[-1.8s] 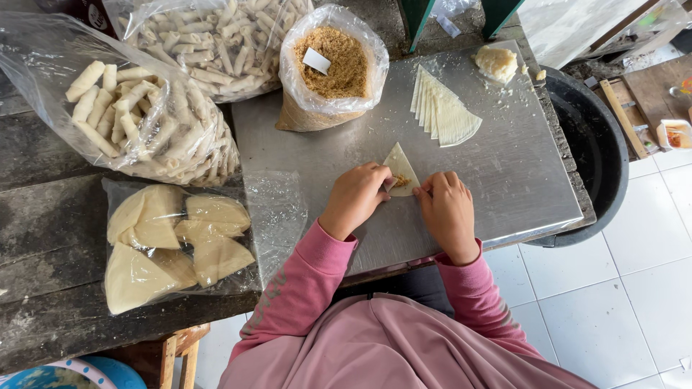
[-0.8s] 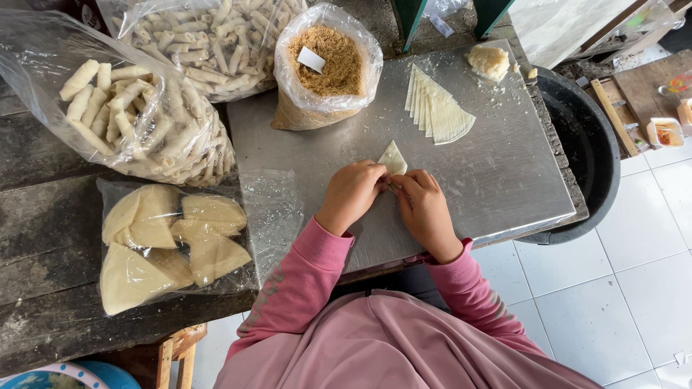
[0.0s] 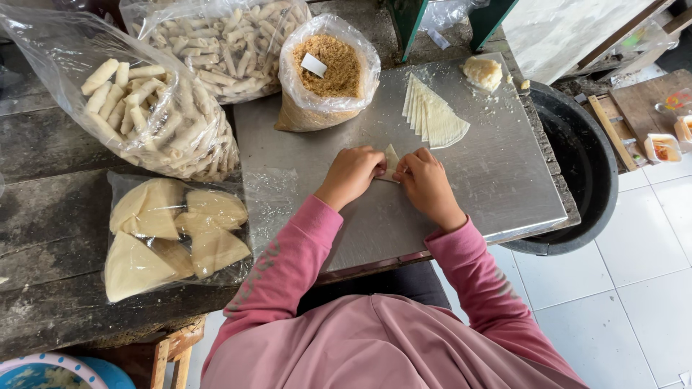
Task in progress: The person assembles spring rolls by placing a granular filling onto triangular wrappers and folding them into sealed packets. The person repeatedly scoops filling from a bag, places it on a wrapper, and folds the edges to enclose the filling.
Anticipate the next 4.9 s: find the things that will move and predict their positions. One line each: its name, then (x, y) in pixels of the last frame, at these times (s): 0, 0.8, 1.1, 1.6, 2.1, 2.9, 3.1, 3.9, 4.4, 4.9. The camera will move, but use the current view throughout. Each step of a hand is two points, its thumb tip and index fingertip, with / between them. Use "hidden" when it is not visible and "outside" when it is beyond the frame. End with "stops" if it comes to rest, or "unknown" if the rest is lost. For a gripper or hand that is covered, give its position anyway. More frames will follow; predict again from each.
pale spring roll wrapper: (390, 165) (389, 165) (387, 161) (387, 162) (388, 176) (391, 153) (390, 150) hidden hidden hidden
pale spring roll wrapper: (444, 122) (444, 122) (444, 122) (444, 122) (444, 122) (444, 122) (444, 122) (444, 132) (450, 90) (385, 147)
left hand: (381, 169)/(378, 170) (386, 177)/(382, 172) (384, 169)/(374, 167) (384, 166)/(381, 167) (386, 183)/(382, 178) (388, 150)/(379, 147) (393, 153)/(382, 150) (410, 152)/(416, 152) (412, 155)/(419, 149) (365, 150)/(367, 154)
right hand: (395, 173)/(402, 170) (395, 180)/(397, 170) (393, 169)/(399, 163) (396, 167)/(395, 162) (394, 181)/(397, 172) (391, 127)/(399, 125) (405, 117)/(412, 114) (439, 155)/(437, 139) (461, 77)/(464, 72) (385, 166)/(381, 165)

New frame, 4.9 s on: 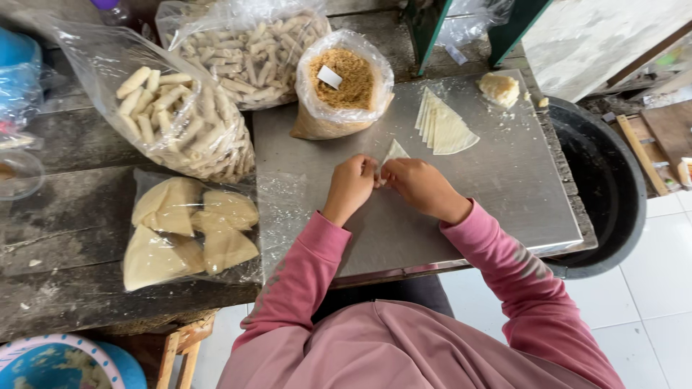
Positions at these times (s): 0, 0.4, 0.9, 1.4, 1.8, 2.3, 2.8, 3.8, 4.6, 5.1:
small white plastic scoop: (330, 77) (330, 77) (328, 60) (321, 76) (322, 81) (332, 89) (367, 91) (388, 168) (378, 75) (392, 83)
left hand: (374, 161)/(376, 165) (381, 175)/(376, 167) (376, 172)/(375, 167) (377, 173)/(374, 167) (378, 174)/(375, 168) (378, 174)/(376, 168) (377, 175)/(374, 170) (377, 176)/(372, 171) (379, 173)/(379, 171) (383, 171)/(382, 164)
right hand: (392, 177)/(387, 175) (342, 75)/(348, 65) (328, 54)/(331, 51) (321, 68)/(321, 65) (318, 72)/(322, 68) (327, 80)/(330, 78) (379, 80)/(382, 79) (398, 167)/(392, 162) (387, 64)/(390, 59) (404, 74)/(411, 72)

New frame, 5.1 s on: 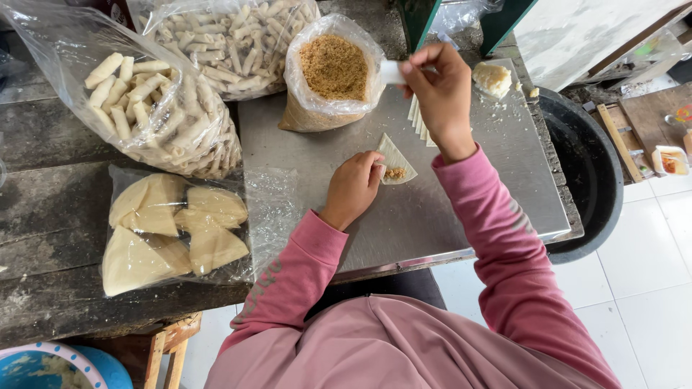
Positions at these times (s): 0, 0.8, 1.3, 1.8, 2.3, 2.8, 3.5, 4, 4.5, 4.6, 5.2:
small white plastic scoop: (391, 72) (321, 68) stops
pale spring roll wrapper: (394, 164) (393, 162) (388, 157) (390, 157) (387, 158) (388, 156) (385, 154) (386, 150) (386, 146) (385, 144) (385, 133)
left hand: (381, 167)/(380, 159) (387, 173)/(384, 165) (391, 184)/(386, 174) (388, 170)/(384, 168) (387, 169)/(380, 167) (387, 164)/(379, 160) (386, 161)/(376, 159) (384, 155)/(375, 154) (383, 149)/(378, 147) (380, 146)/(374, 144) (376, 149)/(382, 127)
right hand: (406, 63)/(413, 61) (413, 176)/(421, 170) (398, 177)/(397, 163) (395, 177)/(393, 169) (392, 163)/(394, 160) (392, 161)/(399, 157) (390, 159)/(396, 152) (392, 154)/(396, 147) (395, 149)/(395, 143) (394, 146)/(393, 139) (399, 142)/(386, 124)

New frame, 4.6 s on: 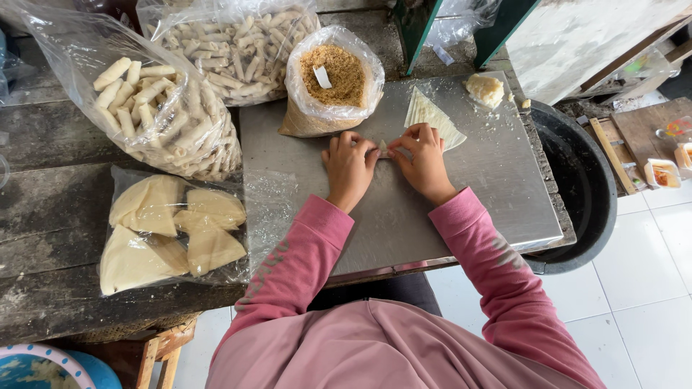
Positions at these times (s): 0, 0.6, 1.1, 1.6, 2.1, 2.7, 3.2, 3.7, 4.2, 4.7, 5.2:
pale spring roll wrapper: (383, 151) (383, 141) (389, 141) (393, 137) (127, 59) hidden hidden hidden hidden hidden hidden
pale spring roll wrapper: (443, 126) (443, 126) (443, 126) (443, 126) (443, 126) (440, 132) (445, 106) (392, 160) (382, 165) stops
left hand: (377, 153)/(372, 151) (374, 156)/(380, 135) (373, 149)/(375, 126) (385, 142)/(382, 136) (121, 67)/(96, 74) (412, 161)/(421, 148) (408, 164)/(420, 151) (382, 167)/(375, 162) stops
right hand: (392, 153)/(390, 146) (396, 150)/(384, 132) (413, 151)/(390, 138) (421, 147)/(400, 124) (446, 129)/(440, 114) (432, 155)/(431, 147) (455, 94)/(457, 89) (391, 104)/(389, 103) (309, 76)/(321, 68) (317, 53)/(320, 50) (319, 65)/(323, 67)

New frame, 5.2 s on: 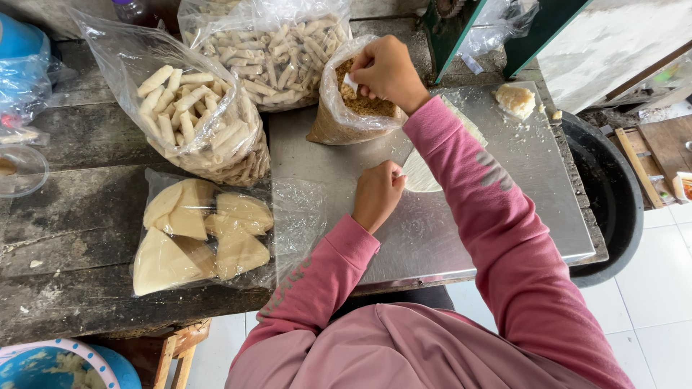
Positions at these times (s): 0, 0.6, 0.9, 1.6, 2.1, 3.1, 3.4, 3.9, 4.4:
small white plastic scoop: (350, 83) (437, 132) (418, 174) (429, 181) (433, 133) (362, 97) stops
left hand: (405, 176)/(398, 174) (400, 179)/(397, 177) (399, 181)/(397, 177) (400, 183)/(398, 177) (407, 177)/(402, 177) (415, 185)/(413, 177) (415, 185)/(413, 176) (412, 189)/(413, 185) (414, 178)/(409, 174)
right hand: (352, 74)/(356, 76) (446, 120)/(447, 124) (425, 165)/(426, 165) (437, 177)/(437, 173) (454, 122)/(459, 123) (443, 187)/(449, 185) (428, 190)/(429, 180) (422, 195)/(421, 184) (418, 182)/(425, 177)

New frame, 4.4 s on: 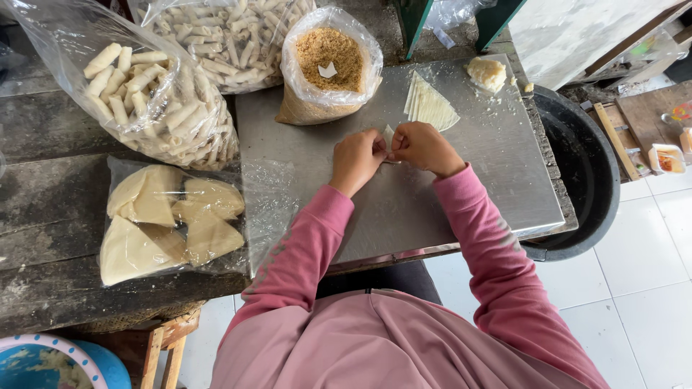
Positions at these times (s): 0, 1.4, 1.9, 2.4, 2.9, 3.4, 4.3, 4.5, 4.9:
pale spring roll wrapper: (389, 147) (391, 146) (391, 147) (394, 159) (394, 141) (113, 20) hidden hidden hidden
pale spring roll wrapper: (435, 108) (435, 108) (435, 108) (435, 108) (435, 108) (435, 108) (434, 96) (446, 91) (395, 119)
left hand: (387, 153)/(381, 149) (388, 149)/(383, 146) (386, 148)/(382, 147) (385, 158)/(379, 155) (391, 139)/(381, 136) (118, 38)/(103, 59) (416, 119)/(415, 117) (413, 119)/(416, 116) (384, 120)/(383, 130)
right hand: (392, 157)/(399, 152) (400, 153)/(401, 146) (397, 148)/(402, 141) (400, 158)/(403, 152) (404, 112)/(410, 109) (441, 88)/(446, 94) (429, 121)/(428, 114) (459, 84)/(457, 82) (396, 130)/(392, 121)

